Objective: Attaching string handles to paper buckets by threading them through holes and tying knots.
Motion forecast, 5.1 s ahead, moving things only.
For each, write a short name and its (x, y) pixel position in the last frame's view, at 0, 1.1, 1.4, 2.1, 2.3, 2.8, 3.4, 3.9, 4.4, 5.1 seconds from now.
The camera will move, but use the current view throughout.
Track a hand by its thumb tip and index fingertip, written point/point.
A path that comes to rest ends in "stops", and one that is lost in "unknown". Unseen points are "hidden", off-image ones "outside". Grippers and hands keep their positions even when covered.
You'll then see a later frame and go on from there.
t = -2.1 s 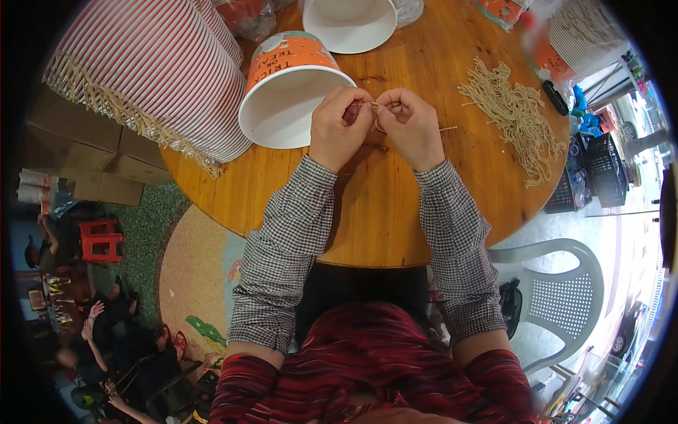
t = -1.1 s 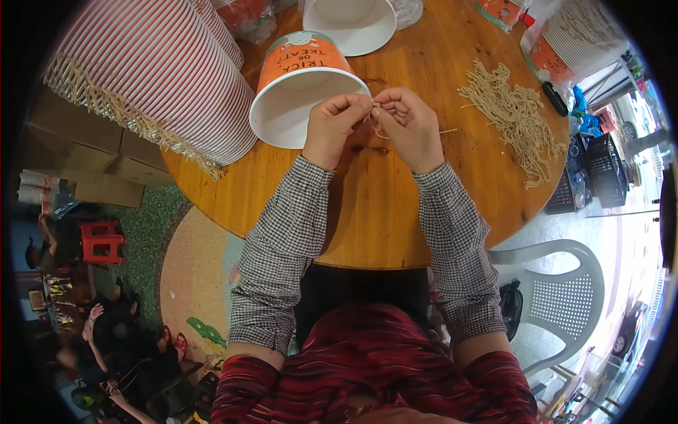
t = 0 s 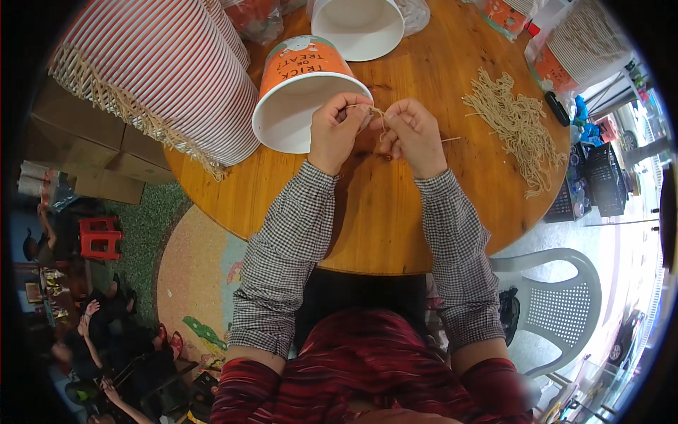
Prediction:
orange paper bucket with white interior: (307, 92) (307, 94) (308, 94) (308, 94) (311, 90) (306, 96) (304, 98) (302, 92) (326, 92) (369, 67)
beige twine string: (381, 119) (387, 121) (385, 127) (380, 113) (381, 109) (380, 112) (373, 135) (357, 164) (370, 152) (347, 177)
left hand: (366, 106)/(369, 103) (375, 116)/(381, 120) (376, 119)/(382, 122) (369, 116)/(373, 118) (355, 99)/(358, 106) (377, 117)/(386, 125) (372, 116)/(381, 120) (365, 112)/(370, 117) (379, 122)/(386, 131) (369, 125)/(364, 130)
right hand: (390, 113)/(390, 117) (417, 95)/(405, 114) (392, 106)/(396, 128) (395, 107)/(393, 116) (385, 122)/(386, 128) (390, 121)/(394, 126) (377, 154)/(382, 157) (363, 210)/(367, 211) (357, 207)/(361, 206) (353, 202)/(346, 204)

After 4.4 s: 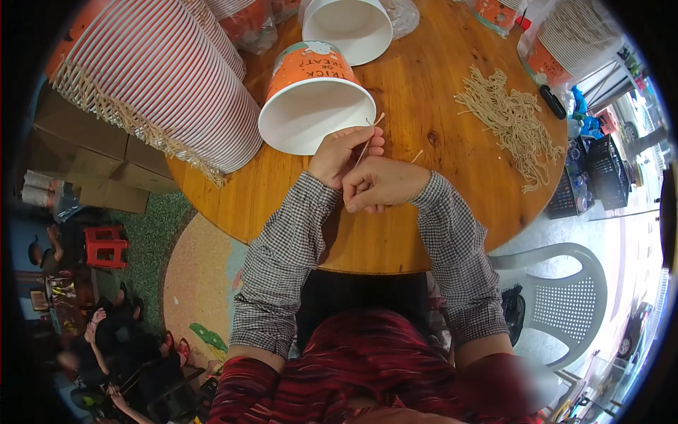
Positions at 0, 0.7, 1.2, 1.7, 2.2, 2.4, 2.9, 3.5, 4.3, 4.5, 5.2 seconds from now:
orange paper bucket with white interior: (316, 98) (357, 72) (342, 130) (412, 222) (428, 243) (428, 243) (428, 243) (428, 243) (399, 199) (392, 191) (340, 167)
beige twine string: (362, 154) (341, 179) (409, 248) (544, 260) (470, 247) (447, 232) (442, 226) (389, 243) (442, 203) (422, 196) (365, 160)
left hand: (371, 125)/(378, 133) (362, 128)/(357, 133) (317, 176)/(316, 173) (393, 271)/(402, 260) (365, 228)/(370, 208) (411, 192)/(422, 179) (443, 182)/(455, 177) (406, 212)/(403, 207) (355, 255)/(363, 250) (339, 241)/(349, 240) (230, 183)/(225, 168)
right hand: (351, 208)/(355, 207) (345, 203)/(339, 205) (483, 256)/(464, 238) (619, 224)/(610, 199) (498, 186)/(492, 178) (451, 174)/(447, 168) (470, 169)/(469, 163) (418, 221)/(409, 193) (478, 151)/(470, 145) (441, 148)/(441, 142) (501, 138)/(494, 130)

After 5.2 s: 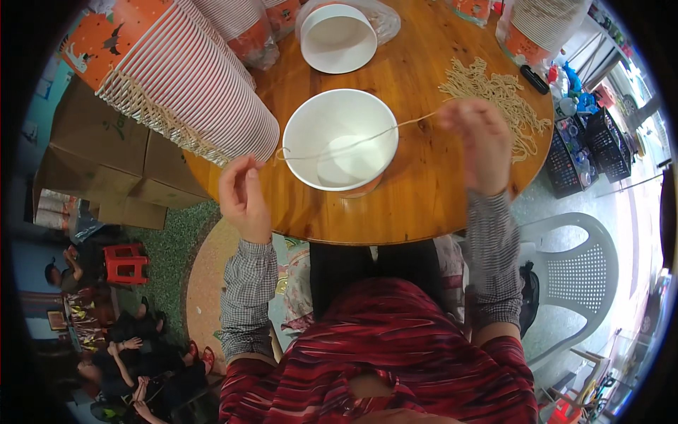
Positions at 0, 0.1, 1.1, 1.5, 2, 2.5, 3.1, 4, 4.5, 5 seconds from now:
orange paper bucket with white interior: (341, 142) (341, 142) (372, 140) (369, 138) (369, 139) (373, 138) (377, 125) (358, 124) stops
beige twine string: (362, 141) (375, 123) (384, 124) (391, 121) (395, 122) (399, 124) (366, 117) (366, 115) (378, 124) (371, 126)
left hand: (256, 171)/(251, 159) (260, 176)/(256, 164) (370, 194)/(375, 170) (399, 175)/(404, 157) (398, 177)/(404, 156) (397, 179)/(403, 167) (378, 163)/(378, 161) (373, 146)/(368, 120) (372, 145)/(376, 146) (372, 143)/(379, 146)
right hand: (468, 108)/(462, 104) (499, 100)/(491, 94) (443, 157)/(443, 153) (421, 178)/(423, 173) (414, 176)/(417, 172) (412, 176)/(416, 171) (389, 130)/(389, 124) (380, 123)/(380, 115) (391, 108)/(382, 98) (398, 142)/(397, 126)

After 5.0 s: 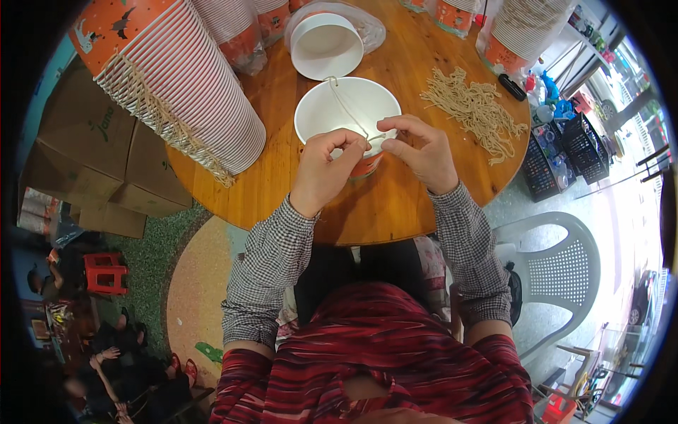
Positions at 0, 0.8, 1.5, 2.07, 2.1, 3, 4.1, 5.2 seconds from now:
orange paper bucket with white interior: (347, 124) (348, 130) (363, 130) (371, 132) (371, 132) (372, 133) (366, 135) (362, 129)
beige twine string: (360, 127) (356, 139) (366, 120) (371, 128) (372, 128) (363, 141) (351, 145) (352, 135)
left hand: (361, 143)/(368, 146) (349, 148)/(347, 153) (350, 142)/(358, 143) (351, 140)/(348, 140) (352, 142)/(350, 141) (346, 146)/(352, 148) (340, 144)/(348, 146) (337, 144)/(335, 131)
right hand: (386, 143)/(384, 128) (394, 135)/(397, 131) (362, 139)/(356, 142) (365, 150)/(368, 143) (366, 150)/(368, 142) (365, 147)/(368, 138) (356, 141)/(357, 137) (365, 128)/(368, 128)

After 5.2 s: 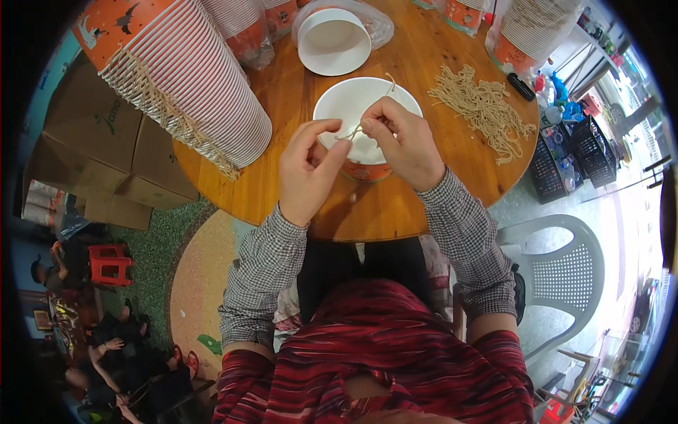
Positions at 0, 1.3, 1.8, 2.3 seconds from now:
beige twine string: (356, 130) (393, 141) (374, 138) (392, 138)
left hand: (341, 139)/(339, 126) (347, 173)/(348, 162) (359, 176)/(357, 167) (362, 177)/(355, 177)
right hand: (369, 123)/(372, 123) (411, 132)/(407, 120) (390, 136)/(380, 122) (408, 120)/(397, 114)

